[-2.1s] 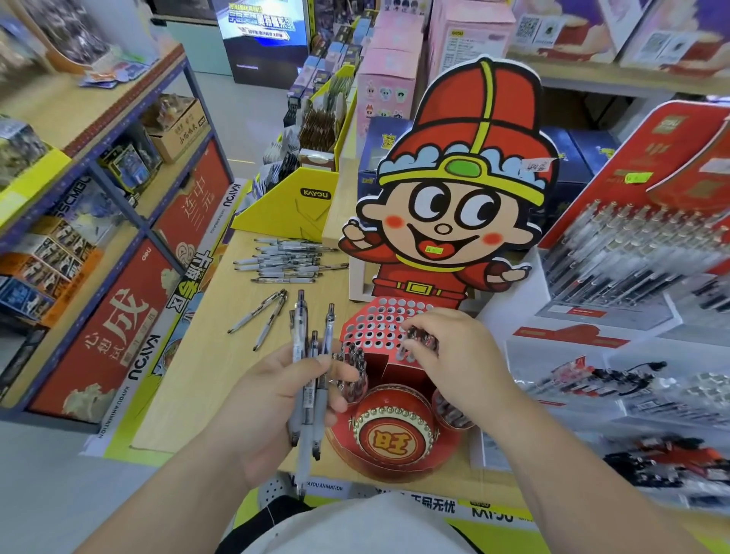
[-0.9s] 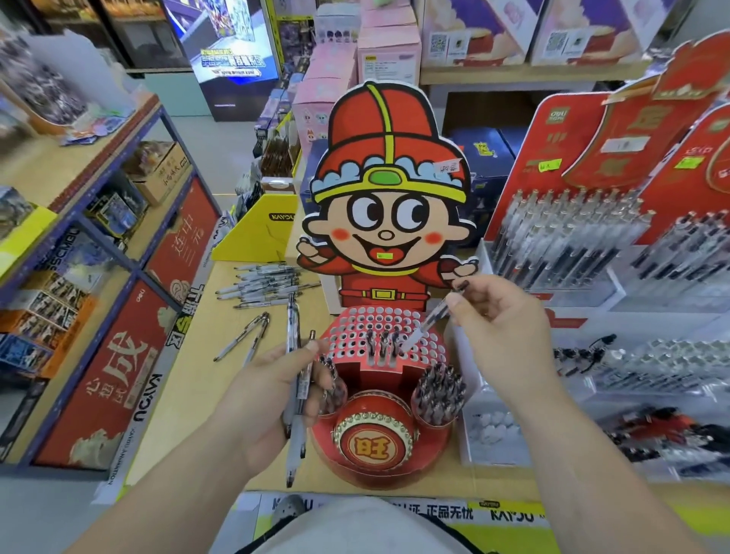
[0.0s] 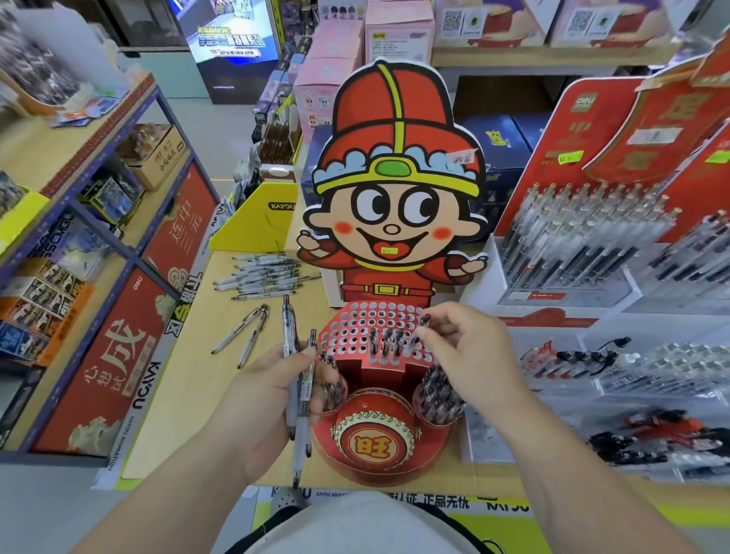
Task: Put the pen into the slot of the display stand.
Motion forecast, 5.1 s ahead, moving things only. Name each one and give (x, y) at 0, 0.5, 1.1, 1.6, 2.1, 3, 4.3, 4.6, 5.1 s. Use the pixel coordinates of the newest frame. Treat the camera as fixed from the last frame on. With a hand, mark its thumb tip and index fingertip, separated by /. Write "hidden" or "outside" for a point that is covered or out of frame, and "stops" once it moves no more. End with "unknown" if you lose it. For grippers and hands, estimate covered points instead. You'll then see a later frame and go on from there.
small bunch of gel pens: (297, 392) (299, 391) (296, 394) (297, 396) (306, 386) (330, 341) (290, 361) stops
gel pen: hidden hidden hidden hidden (322, 383) (375, 353) (401, 333) (401, 334) (398, 338)
left hand: (314, 349)/(321, 351) (319, 350)/(325, 353) (316, 352)/(324, 355) (317, 350)/(324, 356) (335, 351)/(345, 341) (372, 352)/(362, 354) (301, 325)/(318, 342) stops
right hand: (421, 330)/(417, 319) (416, 331)/(415, 321) (419, 333)/(416, 323) (415, 334)/(416, 324) (416, 320)/(420, 293) (399, 318)/(405, 322) (404, 327)/(399, 307) (402, 325)/(398, 307) (397, 320)/(393, 312)

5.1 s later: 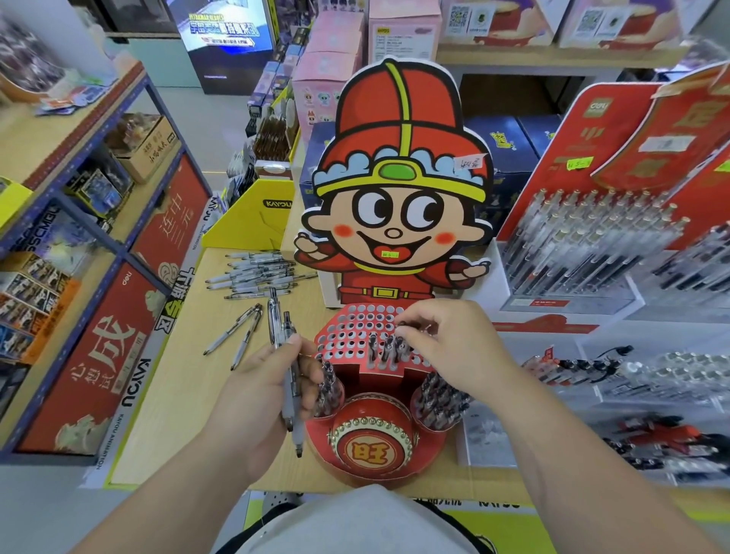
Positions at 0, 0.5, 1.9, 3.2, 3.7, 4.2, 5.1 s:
small bunch of gel pens: (287, 375) (308, 375) hidden hidden hidden hidden hidden
gel pen: hidden (315, 386) (389, 322) (381, 339) hidden hidden hidden
gel pen: hidden (302, 363) (282, 361) (288, 356) (312, 361) (365, 323) (372, 334)
left hand: (299, 338)/(315, 355) (327, 352)/(351, 356) (297, 337)/(321, 353) (299, 331)/(324, 346) (328, 336)/(329, 362) (343, 330)/(352, 349) (334, 364)/(336, 360)
right hand: (397, 326)/(392, 318) (405, 311)/(398, 294) (409, 299)/(400, 288) (387, 330)/(378, 321) (404, 298)/(391, 278) (401, 292)/(394, 282) (374, 318)/(375, 312)

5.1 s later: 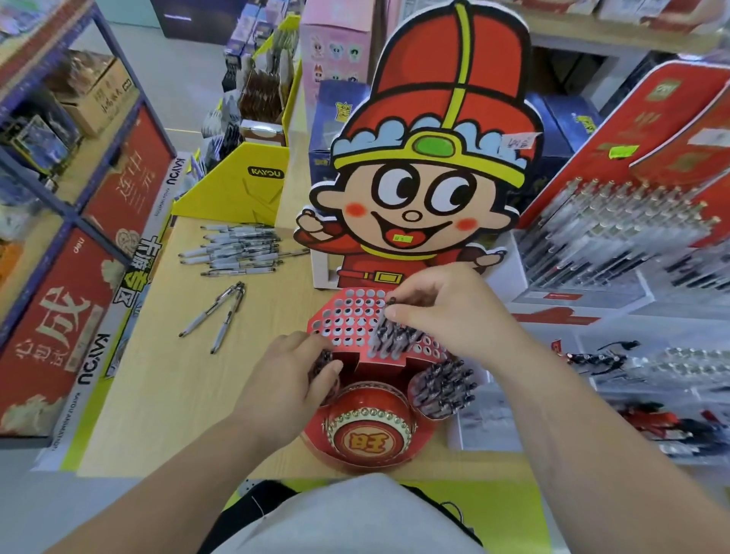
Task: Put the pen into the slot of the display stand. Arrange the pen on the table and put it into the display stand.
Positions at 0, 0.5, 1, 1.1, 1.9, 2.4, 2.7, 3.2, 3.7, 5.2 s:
large bunch of gel pens: (237, 251) (237, 251) (237, 251) (237, 251) (237, 251) (237, 251) (237, 251) (242, 250) (234, 266) (222, 319)
gel pen: (208, 312) (208, 312) (208, 312) (208, 312) (208, 312) (208, 312) (208, 312) (234, 316) (210, 316) hidden
gel pen: (227, 319) (227, 319) (227, 319) (227, 319) (227, 319) (227, 319) (227, 319) (238, 322) (212, 326) hidden
left hand: (338, 356)/(336, 349) (336, 361)/(334, 346) (303, 351)/(299, 327) (281, 346)/(276, 322) (158, 313)/(159, 292) (180, 278)/(190, 252) (214, 262)/(242, 242) (215, 270)/(246, 250) (198, 277)/(230, 263) (216, 305)/(234, 294)
right hand: (385, 308)/(386, 302) (378, 317)/(375, 310) (441, 256)/(430, 250) (394, 269)/(386, 259) (210, 332)/(236, 328) (221, 323)/(251, 323) (199, 303)/(251, 310) (244, 309)/(276, 316) (237, 276)/(274, 274) (227, 363)/(245, 361)

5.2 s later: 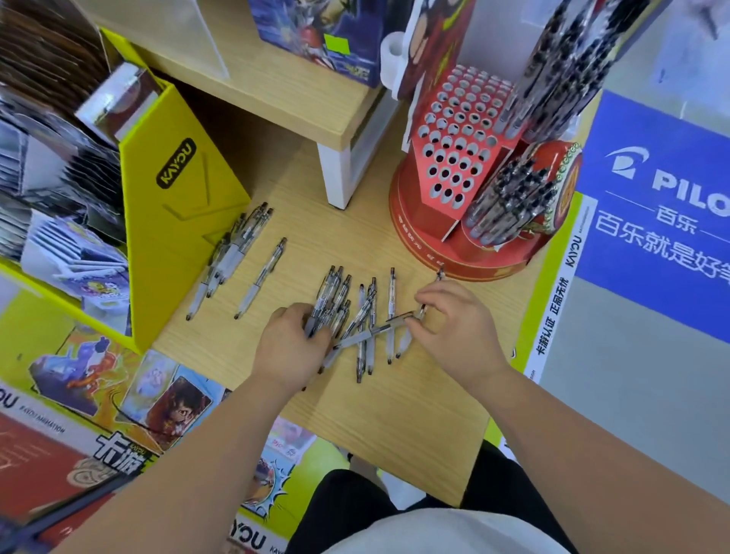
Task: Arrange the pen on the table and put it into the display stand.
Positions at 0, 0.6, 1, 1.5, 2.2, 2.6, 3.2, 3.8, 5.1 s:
large bunch of gel pens: (346, 320) (357, 330) (363, 334) (363, 329) (353, 333) (339, 343) (364, 356) (549, 366) (629, 139)
gel pen: hidden hidden hidden hidden hidden hidden (395, 333) (599, 334) outside
left hand: (322, 324)/(309, 303) (350, 327)/(334, 320) (368, 331)/(346, 332) (373, 319)/(364, 319) (355, 323)/(359, 313) (342, 316)/(348, 317) (378, 334)/(387, 331) (576, 338)/(569, 329) (665, 68)/(614, 94)
right hand: (411, 322)/(416, 301) (372, 329)/(375, 309) (389, 333)/(378, 315) (376, 320)/(376, 312) (364, 313)/(365, 307) (350, 322)/(350, 315) (382, 336)/(383, 332) (588, 334)/(585, 329) outside

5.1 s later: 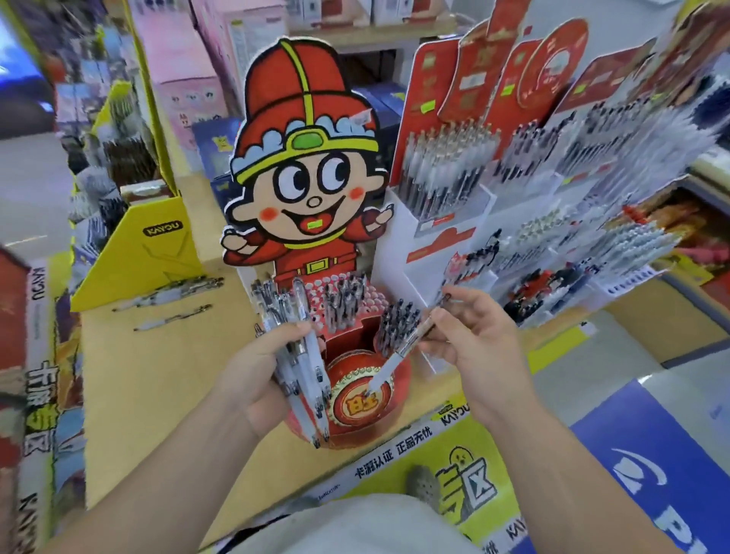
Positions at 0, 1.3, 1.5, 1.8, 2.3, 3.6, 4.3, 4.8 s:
large bunch of gel pens: (293, 356) (261, 366) (253, 372) (251, 375) (257, 365) (281, 349) (278, 335) (290, 326)
gel pen: (406, 346) (323, 286) (317, 296) (312, 305) (315, 305) hidden hidden hidden
gel pen: hidden hidden hidden hidden hidden (300, 321) (361, 226) (374, 242)
left hand: (317, 327)/(321, 329) (266, 328)/(272, 326) (258, 334)/(265, 336) (256, 340)/(263, 337) (268, 331)/(273, 331) (303, 331)/(314, 326) (292, 301)/(304, 304) (296, 297)/(305, 292)
right hand: (433, 311)/(439, 291) (322, 264)/(321, 253) (310, 283)/(310, 275) (310, 301)/(305, 293) (306, 308)/(308, 297) (290, 264)/(285, 267) (380, 193)/(371, 184) (384, 219)/(379, 208)

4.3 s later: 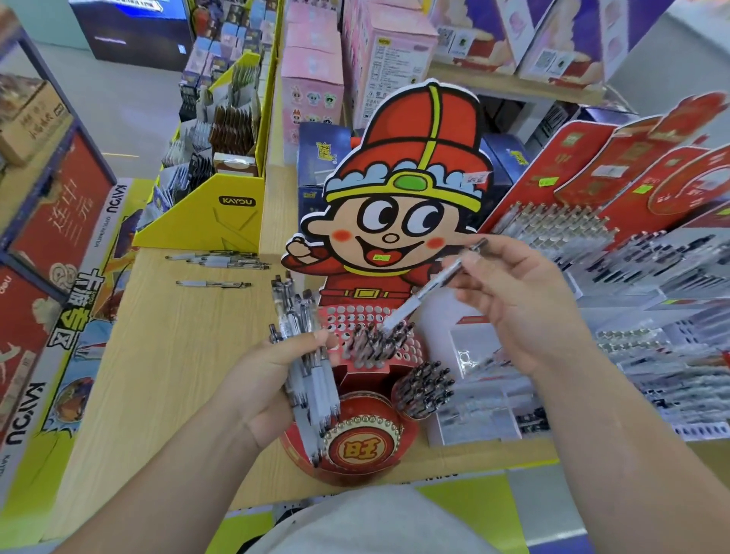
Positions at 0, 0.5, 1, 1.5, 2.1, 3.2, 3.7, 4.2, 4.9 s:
large bunch of gel pens: (305, 363) (319, 360) (323, 357) (324, 354) (327, 355) (340, 360) (317, 356) (309, 351) (315, 346)
gel pen: (431, 287) (437, 303) (416, 319) (407, 321) (404, 331) hidden hidden hidden hidden
gel pen: hidden hidden hidden hidden hidden (369, 358) (394, 298) (404, 309) (399, 311)
left hand: (331, 336)/(341, 340) (336, 331)/(347, 329) (334, 331)/(346, 323) (334, 329)/(353, 327) (338, 332)/(354, 329) (368, 339)/(362, 325) (341, 331)/(345, 327) (321, 321)/(335, 321) (328, 323)/(346, 326)
right hand: (465, 261)/(459, 249) (457, 284)/(455, 271) (424, 306)/(423, 292) (413, 309)/(408, 300) (405, 319)/(398, 310) (367, 311)/(366, 301) (419, 269)/(421, 263) (408, 292)/(410, 282) (396, 300)/(396, 288)

